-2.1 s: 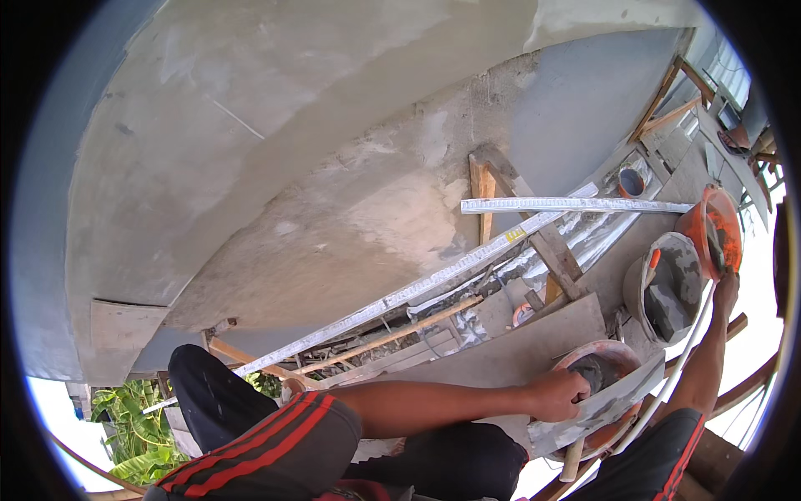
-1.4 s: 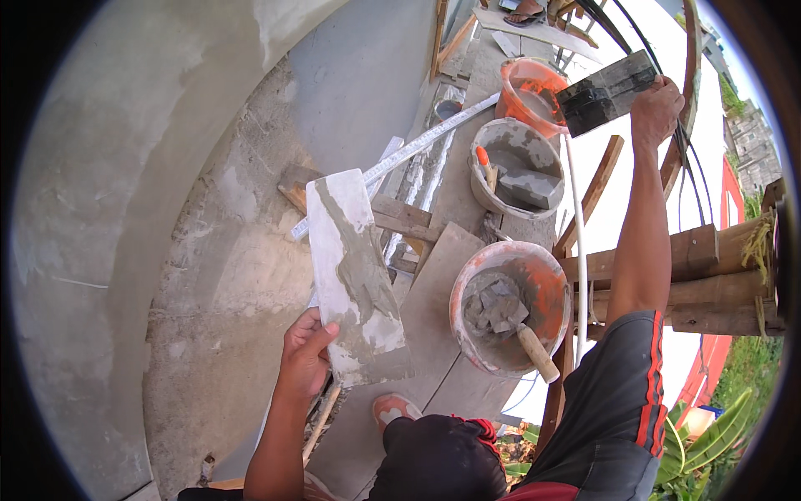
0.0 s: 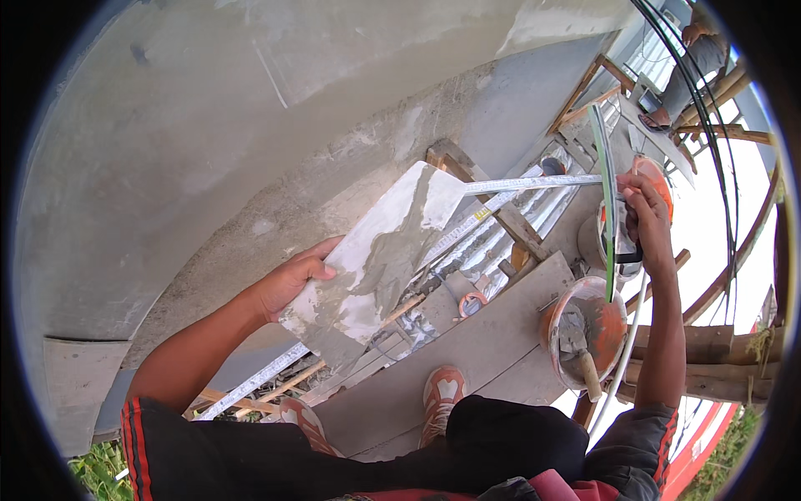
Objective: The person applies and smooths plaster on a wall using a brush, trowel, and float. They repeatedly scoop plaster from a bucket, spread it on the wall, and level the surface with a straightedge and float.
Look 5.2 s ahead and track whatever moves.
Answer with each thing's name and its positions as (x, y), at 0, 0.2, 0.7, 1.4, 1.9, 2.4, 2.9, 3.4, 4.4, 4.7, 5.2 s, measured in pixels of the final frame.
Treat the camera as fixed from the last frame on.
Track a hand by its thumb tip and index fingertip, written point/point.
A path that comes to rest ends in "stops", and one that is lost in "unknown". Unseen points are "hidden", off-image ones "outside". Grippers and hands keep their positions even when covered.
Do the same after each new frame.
green-faced plastering float with black handle: (609, 200) (568, 206) (400, 264) (389, 257) (375, 236) (297, 215) (280, 226) (268, 235) (299, 212) (290, 207) (239, 255)
white plaster-smeared hawk board: (376, 261) (356, 272) (296, 285) (304, 292) (272, 330) (227, 360) (228, 355) (226, 353) (214, 359) (213, 361) (212, 369)
left hand: (334, 274)/(359, 243) (299, 289)/(334, 252) (270, 299)/(292, 277) (285, 304)/(301, 283) (251, 346)/(262, 332) (215, 372)/(229, 362) (215, 368)/(230, 360) (214, 367)/(228, 358) (206, 374)/(220, 364) stops
right hand: (635, 195)/(623, 185) (569, 198)/(544, 200) (418, 279)/(413, 253) (415, 283)/(392, 257) (373, 236)/(388, 219) (296, 219)/(317, 205) (280, 231)/(300, 212) (270, 247)/(288, 226) (311, 202)/(296, 192) (301, 194)/(286, 185) (256, 240)/(244, 235)

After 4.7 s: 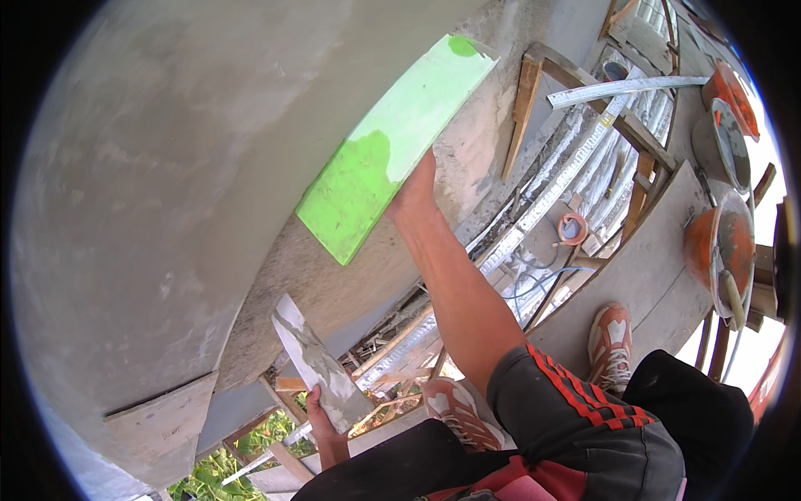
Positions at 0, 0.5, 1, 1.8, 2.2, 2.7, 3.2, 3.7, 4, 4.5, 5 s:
green-faced plastering float with black handle: (389, 143) (331, 227) (409, 114) (384, 156) (496, 91) (482, 17) (465, 34) (502, 29) (367, 104) (472, 11) (337, 148)
white plaster-smeared hawk board: (319, 366) (320, 376) (325, 366) (329, 362) (340, 355) (347, 352) (335, 362) (340, 359) (336, 357) (347, 358) (337, 360)
left hand: (314, 388)/(326, 369) (312, 386)/(325, 367) (319, 392)/(332, 370) (324, 389)/(336, 367) (334, 382)/(342, 358) (340, 381)/(348, 357) (330, 392)/(332, 367) (332, 390)/(338, 364) (332, 386)/(340, 361) (340, 389)/(349, 365) (331, 392)/(342, 368)
right hand: (403, 121)/(373, 116) (351, 200)/(329, 199) (426, 91)/(396, 87) (402, 127)/(371, 130) (506, 88)/(513, 88) (483, 27)/(499, 9) (466, 30)/(490, 16) (493, 34)/(517, 24) (373, 133)/(398, 88) (477, 20)/outside (364, 179)/(375, 129)

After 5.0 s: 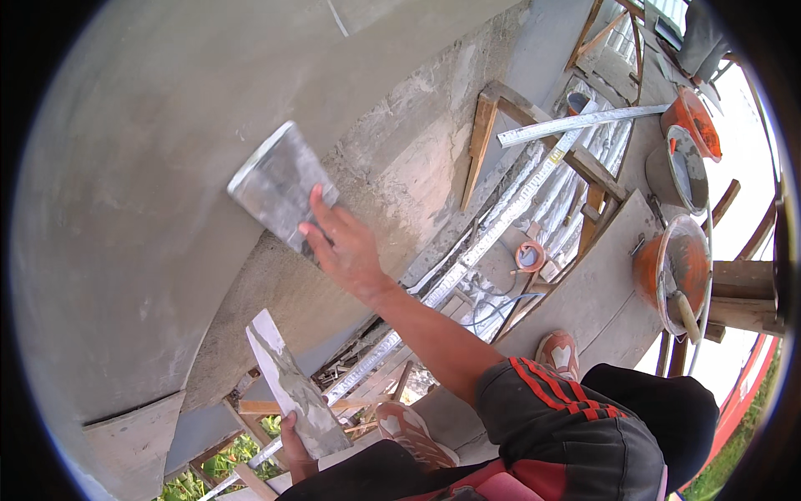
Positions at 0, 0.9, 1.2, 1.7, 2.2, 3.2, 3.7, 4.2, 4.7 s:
green-faced plastering float with black handle: (290, 194) (393, 165) (424, 120) (403, 122) (328, 211) (389, 122) (477, 69) (434, 75) (465, 42)
white plaster-smeared hawk board: (294, 386) (302, 383) (307, 380) (298, 387) (293, 390) (296, 368) (295, 380) (298, 384) (286, 394)
left hand: (290, 415)/(299, 393) (297, 409)/(309, 389) (301, 407)/(311, 386) (295, 415)/(305, 393) (290, 414)/(301, 395) (289, 401)/(295, 378) (293, 409)/(300, 386) (295, 415)/(299, 391) (286, 423)/(294, 402)
right hand: (314, 223)/(324, 178) (401, 173)/(398, 152) (444, 101)/(422, 91) (417, 93)/(391, 85) (346, 184)/(321, 180) (401, 102)/(375, 105) (489, 63)/(480, 83) (434, 68)/(442, 87) (467, 25)/(471, 46)

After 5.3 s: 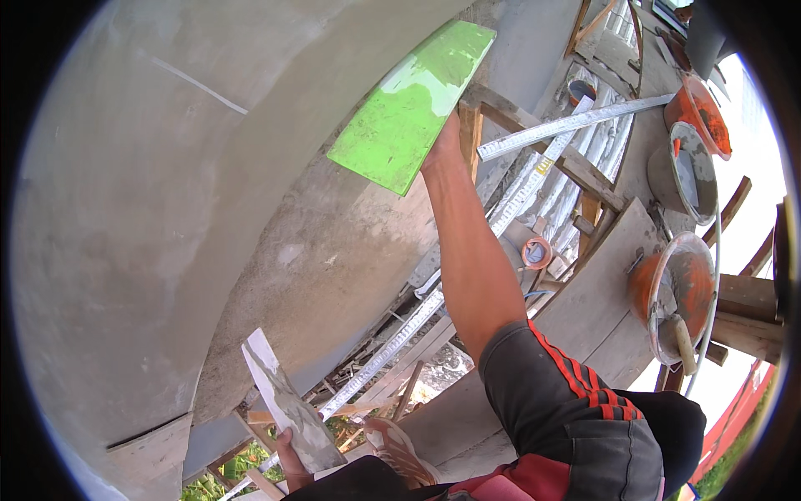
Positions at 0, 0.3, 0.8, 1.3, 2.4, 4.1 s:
green-faced plastering float with black handle: (411, 106) (385, 112) (370, 214) (404, 82) (347, 198) (341, 280)
white plaster-smeared hawk board: (289, 402) (288, 406) (286, 398) (294, 408) (286, 412) (292, 423)
left hand: (287, 431)/(295, 408) (284, 435)/(296, 413) (283, 429)/(291, 405) (292, 437)/(295, 412) (286, 441)/(289, 414) (292, 450)/(295, 425)
right hand: (433, 83)/(411, 76) (402, 82)/(377, 78) (386, 187)/(362, 205) (397, 84)/(423, 91) (362, 171)/(340, 169) (348, 288)/(348, 289)

